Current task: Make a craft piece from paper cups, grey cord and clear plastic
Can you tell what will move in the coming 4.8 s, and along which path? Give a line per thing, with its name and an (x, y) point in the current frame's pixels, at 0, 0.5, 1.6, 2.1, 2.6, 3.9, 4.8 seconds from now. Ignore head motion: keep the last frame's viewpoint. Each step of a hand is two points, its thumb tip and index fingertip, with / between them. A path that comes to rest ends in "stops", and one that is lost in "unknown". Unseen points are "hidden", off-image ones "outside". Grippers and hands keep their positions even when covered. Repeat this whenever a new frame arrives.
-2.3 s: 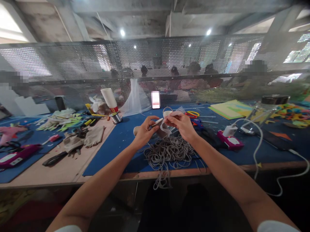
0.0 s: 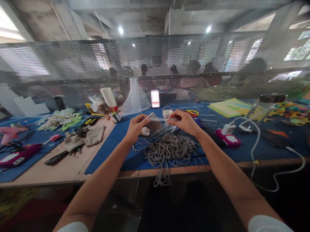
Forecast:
paper cup wrapped in grey cord: (153, 124) (149, 121) (152, 121) (160, 129) (159, 132) (160, 135) (161, 135)
clear plastic strip: (161, 120) (163, 111) (196, 128) (181, 147) (183, 147) stops
left hand: (151, 119)/(150, 121) (147, 115)/(145, 118) (149, 116)/(149, 119) (160, 124)/(159, 127) (159, 125)/(158, 130) (161, 132)/(161, 131) (162, 134)/(160, 130)
right hand: (167, 123)/(169, 119) (178, 109)/(180, 109) (193, 97)/(192, 101) (161, 125)/(162, 126) (161, 127)/(163, 128) (161, 127)/(163, 127) (162, 125)/(165, 127)

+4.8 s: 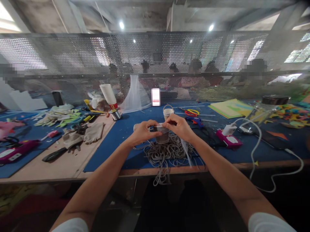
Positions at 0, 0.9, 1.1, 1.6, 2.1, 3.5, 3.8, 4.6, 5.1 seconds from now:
paper cup wrapped in grey cord: (162, 134) (161, 133) (162, 132) (161, 128) (160, 125) stops
clear plastic strip: (185, 147) (184, 145) (184, 145) (185, 145) (187, 143) (187, 142) (187, 142) (187, 137) (174, 123)
right hand: (163, 124)/(166, 126) (164, 126)/(165, 123) (165, 126)/(165, 123) (164, 125)/(165, 122) (167, 125)/(166, 120) (166, 123)/(165, 122) (168, 123)/(167, 120) (175, 118)/(173, 117) (175, 111)/(176, 111)

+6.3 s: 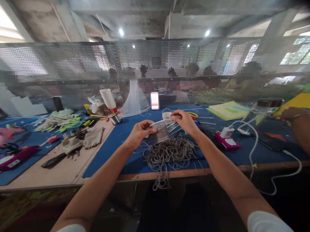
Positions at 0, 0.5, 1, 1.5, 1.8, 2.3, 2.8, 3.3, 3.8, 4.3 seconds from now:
paper cup wrapped in grey cord: (161, 131) (160, 131) (160, 132) (161, 133) (162, 133) (161, 130) (159, 126) (154, 121) (156, 123) (159, 128)
clear plastic strip: (165, 122) (160, 123) (159, 125) (160, 126) (160, 127) (173, 112) (175, 108) (170, 111) (166, 111) (165, 107)
left hand: (157, 130)/(155, 126) (158, 131)/(155, 126) (159, 132)/(157, 127) (155, 133)/(158, 127) (157, 132)/(158, 127) (158, 130)/(158, 126) (157, 130)/(157, 126) (155, 128)/(158, 126) (157, 131)/(164, 129) (157, 129)/(160, 126)
right hand: (172, 117)/(171, 117) (162, 125)/(160, 121) (165, 127)/(161, 124) (166, 127)/(163, 124) (166, 127)/(163, 124) (166, 127)/(163, 122) (167, 126)/(162, 120) (167, 120)/(168, 115) (163, 126)/(165, 127) (167, 127)/(168, 128)

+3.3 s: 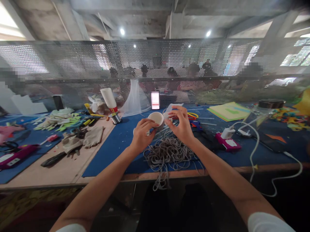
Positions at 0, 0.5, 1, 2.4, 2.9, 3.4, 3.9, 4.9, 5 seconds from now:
paper cup wrapped in grey cord: (155, 121) (157, 123) (160, 128) (161, 133) (162, 134) (161, 134) (164, 135) stops
clear plastic strip: (170, 111) (166, 112) (166, 108) (162, 124) (142, 124) (162, 126) (140, 127) (151, 123) (151, 123)
twine-wrapped paper cup with handle: (168, 115) (168, 115) (168, 115) (168, 115) (168, 115) (168, 115) (168, 115) (175, 113) (177, 110)
left hand: (156, 128)/(159, 126) (158, 131)/(164, 129) (158, 129)/(160, 126) (160, 125)/(163, 124) (161, 128)/(162, 128) (159, 126)/(157, 125) (161, 130)/(162, 129) (167, 116)/(168, 117) (166, 115)/(167, 115)
right hand: (168, 120)/(168, 115) (163, 126)/(166, 127) (168, 128)/(169, 128) (167, 127)/(167, 128) (167, 128)/(168, 128) (167, 128)/(167, 128) (167, 129)/(169, 130) (166, 123)/(168, 126) (170, 119)/(171, 121)

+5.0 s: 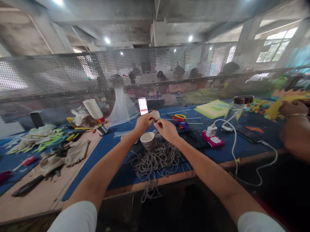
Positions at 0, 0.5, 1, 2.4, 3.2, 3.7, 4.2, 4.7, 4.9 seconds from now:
paper cup wrapped in grey cord: (148, 141) (148, 141) (148, 141) (148, 141) (148, 141) (148, 141) (151, 137) (152, 133) (152, 131)
clear plastic strip: (122, 134) (122, 134) (122, 134) (122, 134) (122, 134) (122, 134) (122, 134) (101, 144) (122, 124)
twine-wrapped paper cup with handle: (155, 117) (153, 113) (156, 117) (153, 121) (150, 119) (150, 121) (135, 122) stops
left hand: (153, 120)/(155, 120) (153, 120)/(154, 119) (156, 125)/(158, 126) (149, 120)/(152, 117) (153, 126)/(151, 112) (152, 125)/(150, 118) (145, 133)/(146, 132) (141, 130)/(144, 128) (136, 123)/(137, 119)
right hand: (155, 124)/(157, 126) (160, 116)/(162, 110) (161, 117)/(163, 114) (161, 120)/(159, 115) (162, 114)/(162, 115) (150, 132)/(151, 131) (157, 130)/(155, 129) (159, 126)/(157, 125) (160, 123)/(157, 122)

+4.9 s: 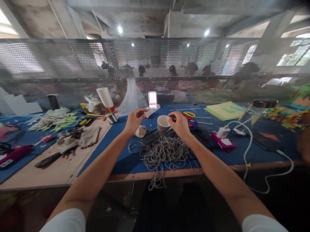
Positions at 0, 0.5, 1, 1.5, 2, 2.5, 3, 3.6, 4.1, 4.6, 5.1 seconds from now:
paper cup wrapped in grey cord: (163, 124) (162, 130) (162, 130) (162, 130) (160, 129) (159, 130) (158, 129) (159, 127) (157, 117) (157, 117) (160, 117)
clear plastic strip: (151, 111) (163, 114) (163, 117) (183, 131) (177, 142) (177, 143) (175, 143) (174, 143) (173, 143) (173, 140) (175, 143)
left hand: (148, 115)/(148, 112) (159, 120)/(158, 120) (161, 121)/(159, 123) (161, 128)/(162, 126) (159, 127)/(161, 127) (159, 127)/(159, 122) (158, 127)/(157, 125) (157, 127)/(158, 127) (155, 123)/(158, 123) (155, 127)/(161, 126) (156, 126)/(157, 112)
right hand: (171, 118)/(168, 117) (165, 116)/(163, 115) (167, 114)/(168, 116) (183, 103)/(183, 104) (163, 123)/(162, 123) (163, 123)/(161, 123) (161, 125)/(161, 124) (166, 125)/(162, 127) (165, 124)/(160, 123) (162, 120)/(163, 124) (167, 119)/(170, 124)

